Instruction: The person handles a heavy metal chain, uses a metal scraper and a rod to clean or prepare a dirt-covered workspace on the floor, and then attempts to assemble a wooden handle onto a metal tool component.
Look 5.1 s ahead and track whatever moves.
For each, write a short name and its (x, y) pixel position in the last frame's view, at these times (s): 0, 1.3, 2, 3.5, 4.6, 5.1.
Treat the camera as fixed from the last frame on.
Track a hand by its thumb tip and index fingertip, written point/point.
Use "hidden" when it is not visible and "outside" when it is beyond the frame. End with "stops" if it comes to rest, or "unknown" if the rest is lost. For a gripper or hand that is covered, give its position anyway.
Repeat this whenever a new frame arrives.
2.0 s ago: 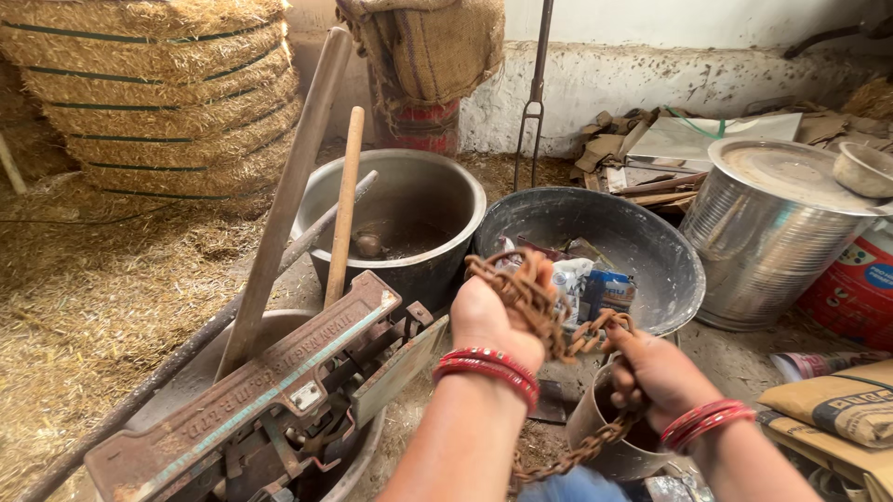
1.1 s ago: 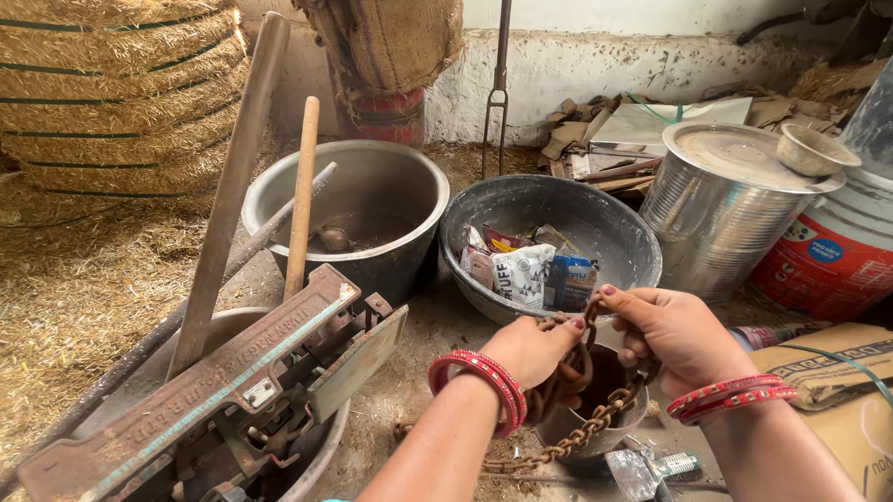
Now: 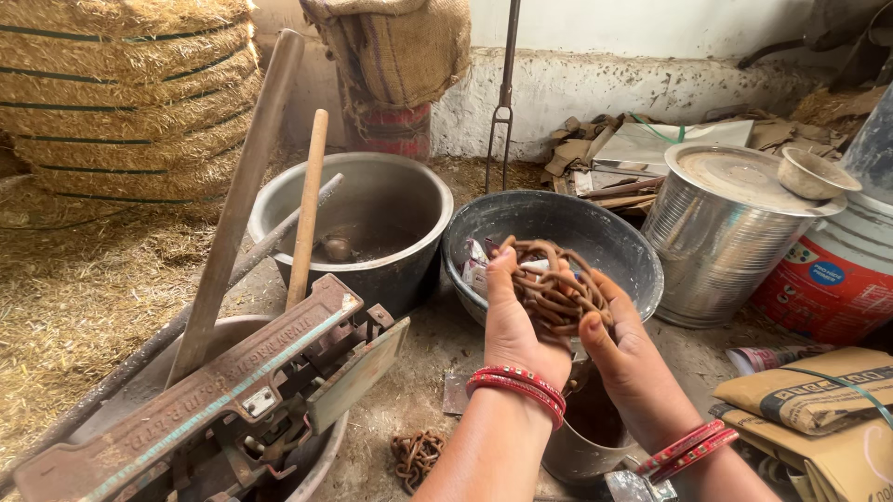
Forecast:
rusty metal chain: (555, 293) (517, 325) (556, 327) (507, 249) (473, 259) (529, 269)
left hand: (502, 253)/(526, 248) (512, 248)/(519, 273) (550, 285)/(561, 294) (445, 223)/(477, 204) (419, 209)/(450, 202) (511, 213)/(533, 224)
right hand: (587, 311)/(582, 274) (590, 268)/(576, 298) (571, 265)/(553, 258) (487, 395)/(478, 393) (652, 240)/(621, 285) (641, 252)/(630, 281)

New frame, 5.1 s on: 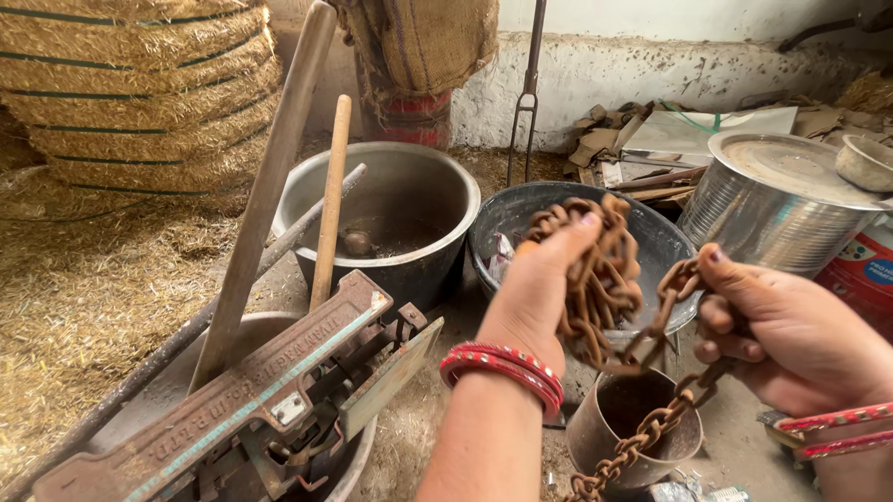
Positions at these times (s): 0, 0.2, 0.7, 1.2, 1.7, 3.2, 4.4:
rusty metal chain: (600, 279) (634, 305) (648, 327) (644, 330) (658, 333) (643, 322) (539, 242)
left hand: (593, 218)/(616, 231) (643, 243)/(665, 252) (685, 282)/(688, 279) (682, 346)/(625, 316) (758, 385)/(638, 342) (712, 336)/(614, 330) (477, 218)/(498, 210)
right hand: (727, 260)/(712, 293) (701, 282)/(695, 313) (696, 309)/(687, 330) (699, 278)/(669, 327) (689, 271)/(678, 299) (694, 301)/(703, 274) (598, 359)/(583, 391)

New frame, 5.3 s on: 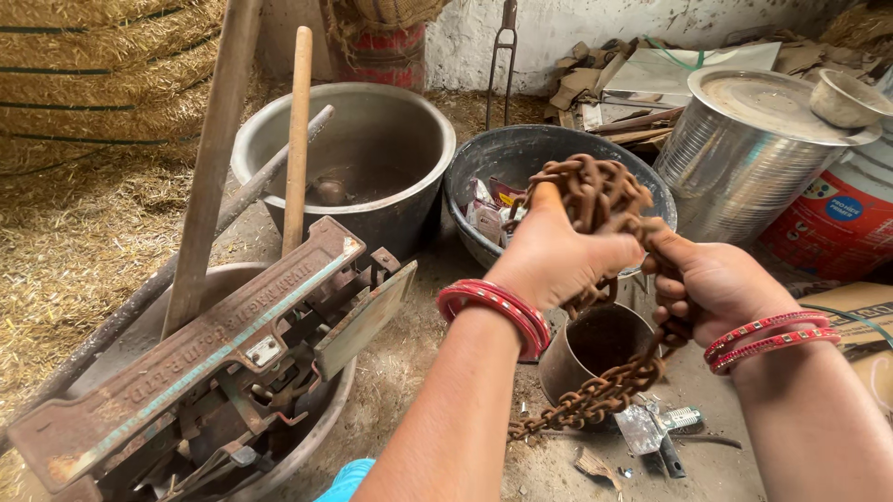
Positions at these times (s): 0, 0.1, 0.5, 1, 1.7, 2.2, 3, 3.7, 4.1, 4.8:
rusty metal chain: (593, 202) (613, 217) (601, 245) (621, 280) (651, 250) (665, 219) (700, 249) (617, 309) (576, 310) (579, 292)
left hand: (641, 248)/(590, 189) (641, 284)/(588, 211) (636, 290)/(589, 221) (638, 275)/(660, 267) (633, 295)/(577, 267) (613, 352)/(586, 319) (636, 266)/(601, 292) (637, 245)/(607, 248) (579, 201)/(564, 216) (563, 205)/(558, 213)
right hand: (652, 227)/(650, 263) (656, 222)/(644, 244) (638, 217)/(591, 243) (619, 265)/(599, 260) (682, 222)/(655, 222) (705, 186)/(672, 175) (703, 220)/(700, 219) (596, 268)/(578, 272) (570, 288)/(549, 283) (568, 305)/(562, 253)

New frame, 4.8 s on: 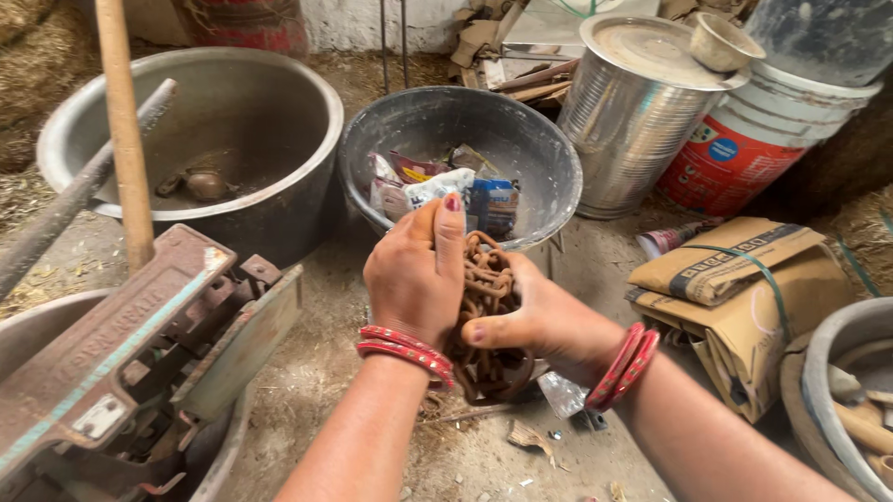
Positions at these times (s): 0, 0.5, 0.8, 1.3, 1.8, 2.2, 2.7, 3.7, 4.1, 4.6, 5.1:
rusty metal chain: (486, 307) (495, 350) (504, 329) (522, 315) (531, 213) (589, 184) (644, 182) (659, 199) (576, 243) (406, 240) (615, 214)
left hand: (452, 205)/(453, 210) (489, 182)/(487, 201) (468, 204)/(473, 246) (534, 88)/(552, 136) (386, 113)/(421, 135) (495, 251)/(464, 203) (495, 308)/(481, 309) (441, 186)/(427, 111) (494, 150)/(489, 87) (588, 198)/(603, 184) (618, 205)/(657, 140)
right hand: (472, 331)/(466, 255) (497, 299)/(464, 286) (476, 346)/(464, 276) (563, 268)/(501, 248) (668, 184)/(566, 163) (757, 157)/(646, 133) (847, 143)/(734, 122) (774, 157)/(711, 149) (631, 195)/(605, 173) (560, 228)/(503, 222) (644, 195)/(567, 175)

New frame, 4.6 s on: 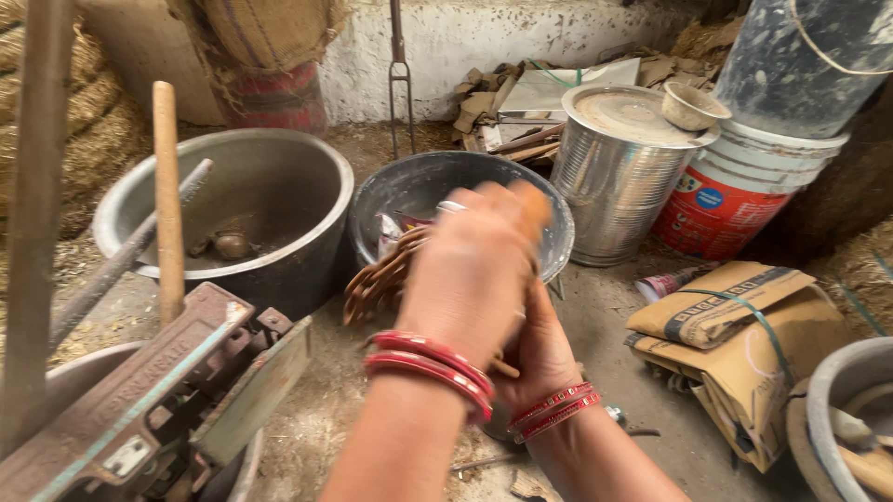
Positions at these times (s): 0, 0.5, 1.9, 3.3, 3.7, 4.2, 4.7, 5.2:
rusty metal chain: (391, 279) (548, 255) (542, 330) (522, 363) (513, 373) stops
small rusty cylindrical metal container: (521, 382) (521, 382) (521, 382) (521, 382) (521, 382) (526, 323) (507, 332) (475, 340)
left hand: (516, 244)/(526, 234) (533, 249)/(555, 204) (495, 278)/(519, 280) (500, 316)/(502, 312) (491, 302)/(494, 303) (495, 336)/(467, 327) (473, 370)/(468, 350) (437, 372)/(437, 360)
right hand: (510, 267)/(469, 264) (569, 240)/(513, 226) (553, 286)/(564, 284) (523, 317)/(524, 306) (529, 328)/(526, 322) (541, 351)/(557, 338) (551, 361)/(555, 354) (526, 354)/(526, 354)

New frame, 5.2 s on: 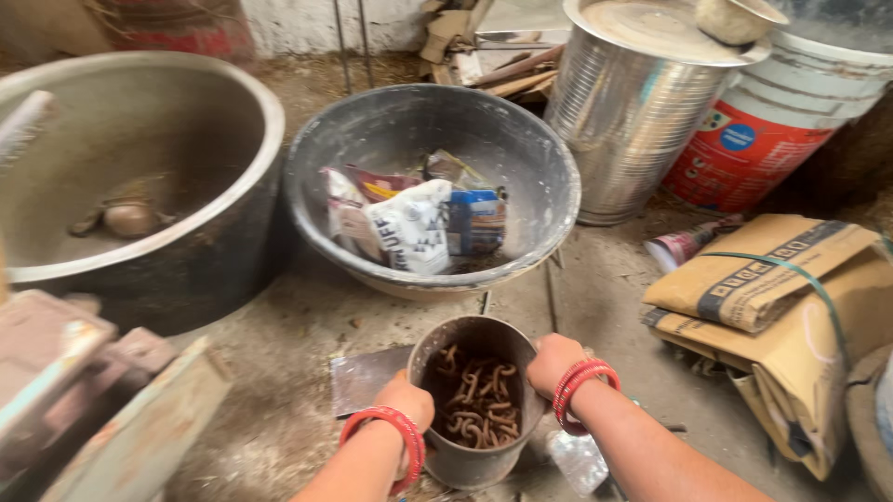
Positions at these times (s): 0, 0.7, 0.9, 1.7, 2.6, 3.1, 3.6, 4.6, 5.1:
small rusty cylindrical metal container: (476, 399) (332, 350) (317, 355) (307, 336) (302, 308) (289, 309) (276, 324) (254, 343) (270, 345)
flat rectangular metal scraper plate: (370, 379) (370, 379) (370, 379) (370, 379) (411, 352) (399, 348) (403, 349) (417, 339) (417, 343)
left hand: (416, 395)/(416, 375) (281, 359)/(281, 320) (269, 369)/(250, 343) (334, 391)/(346, 329) (338, 291)/(324, 291) (315, 288)/(297, 287) (310, 290)/(296, 288) (332, 313)/(331, 293) (338, 322)/(337, 296)
right hand: (538, 364)/(536, 363) (400, 350)/(406, 339) (379, 341)/(379, 329) (362, 343)/(367, 358) (425, 373)/(457, 346) (401, 375)/(432, 339) (403, 371)/(419, 361) (435, 352)/(449, 340) (429, 356)/(446, 340)

